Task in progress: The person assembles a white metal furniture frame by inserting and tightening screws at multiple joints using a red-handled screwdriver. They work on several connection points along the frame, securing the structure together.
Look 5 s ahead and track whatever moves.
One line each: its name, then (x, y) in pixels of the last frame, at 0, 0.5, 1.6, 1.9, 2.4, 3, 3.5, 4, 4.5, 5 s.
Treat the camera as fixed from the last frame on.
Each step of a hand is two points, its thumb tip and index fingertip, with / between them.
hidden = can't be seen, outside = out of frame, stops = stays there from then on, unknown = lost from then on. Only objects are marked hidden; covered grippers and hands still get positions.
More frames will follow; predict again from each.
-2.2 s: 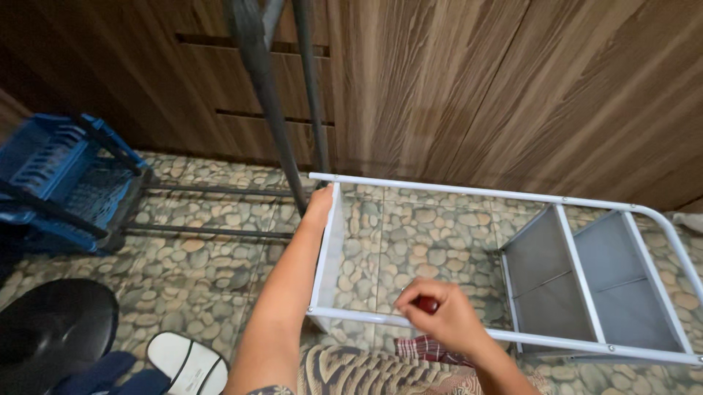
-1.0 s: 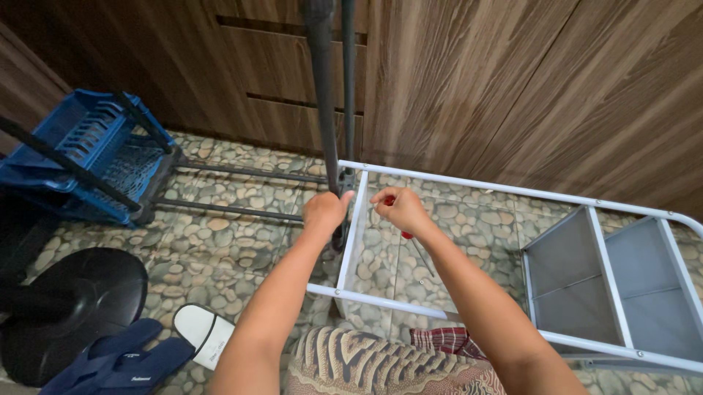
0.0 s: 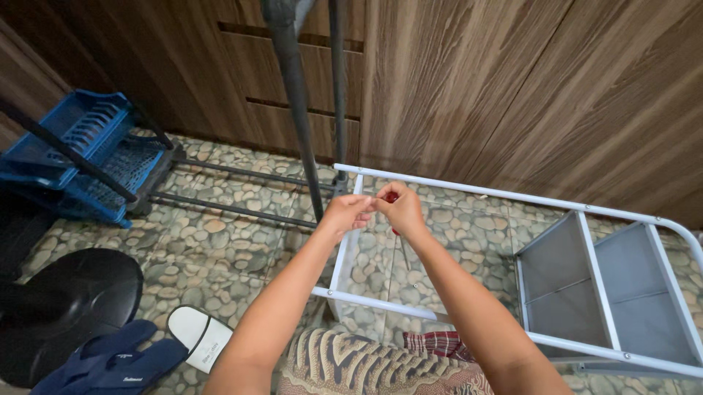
white metal frame with grey shelves: (505, 261) (505, 261) (505, 267) (504, 270) (500, 276) (497, 271) (489, 276) (490, 282) stops
red-handled screwdriver: (397, 230) (416, 207) hidden hidden hidden hidden hidden hidden hidden hidden
left hand: (368, 200)/(374, 200) (364, 207)/(369, 208) (346, 264)/(343, 264) (342, 268)/(341, 269) (338, 270)/(338, 270) (340, 198)/(343, 200) (354, 189)/(358, 197) stops
right hand: (373, 200)/(379, 198) (401, 204)/(403, 197) (594, 321)/(602, 316) (595, 327)/(601, 329) (587, 329)/(605, 339) (376, 195)/(377, 176) (365, 197)/(359, 176) stops

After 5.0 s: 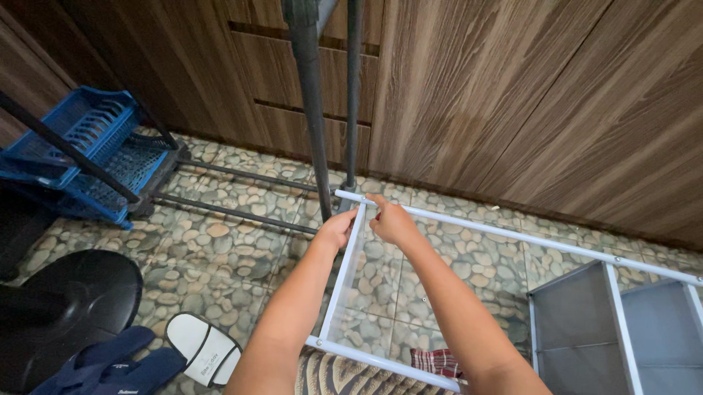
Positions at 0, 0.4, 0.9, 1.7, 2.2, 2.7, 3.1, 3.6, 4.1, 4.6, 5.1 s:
red-handled screwdriver: hidden (461, 257) (434, 242) hidden hidden hidden hidden (415, 178) (386, 183) (381, 178) (374, 174)
left hand: (361, 204)/(365, 211) (359, 208)/(365, 208) (360, 205)/(365, 211) (361, 203)/(364, 209) (364, 205)/(368, 208) (363, 209)/(369, 206) (362, 207)/(365, 209) (360, 193)/(367, 203) stops
right hand: (375, 222)/(369, 196) (373, 204)/(366, 196) (368, 198)/(368, 195) (366, 197)/(367, 197) (368, 197)/(367, 198) (368, 198)/(367, 197) (367, 198)/(365, 197) (451, 134)/(449, 127) (400, 150)/(397, 146) (390, 145)/(388, 140) (375, 138)/(373, 131)

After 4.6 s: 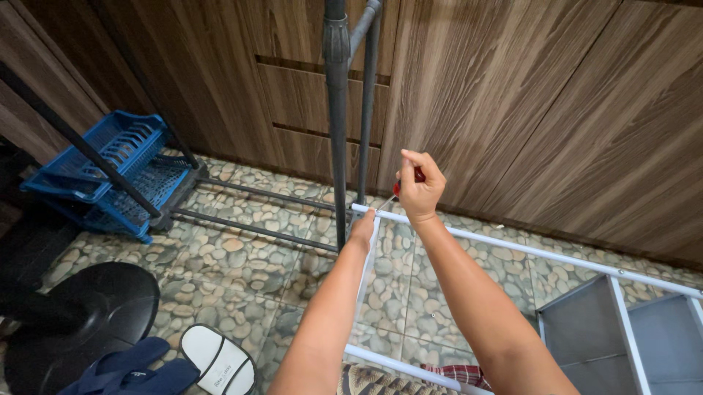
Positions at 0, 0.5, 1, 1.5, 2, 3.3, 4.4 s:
red-handled screwdriver: (398, 189) (391, 185) (385, 176) (381, 179) (382, 174) stops
right hand: (406, 158)/(404, 154) (392, 153)/(390, 146) (382, 155)/(382, 138) (376, 165)/(370, 140) (375, 155)/(368, 134) (381, 155)/(383, 125) (377, 150)/(374, 129)

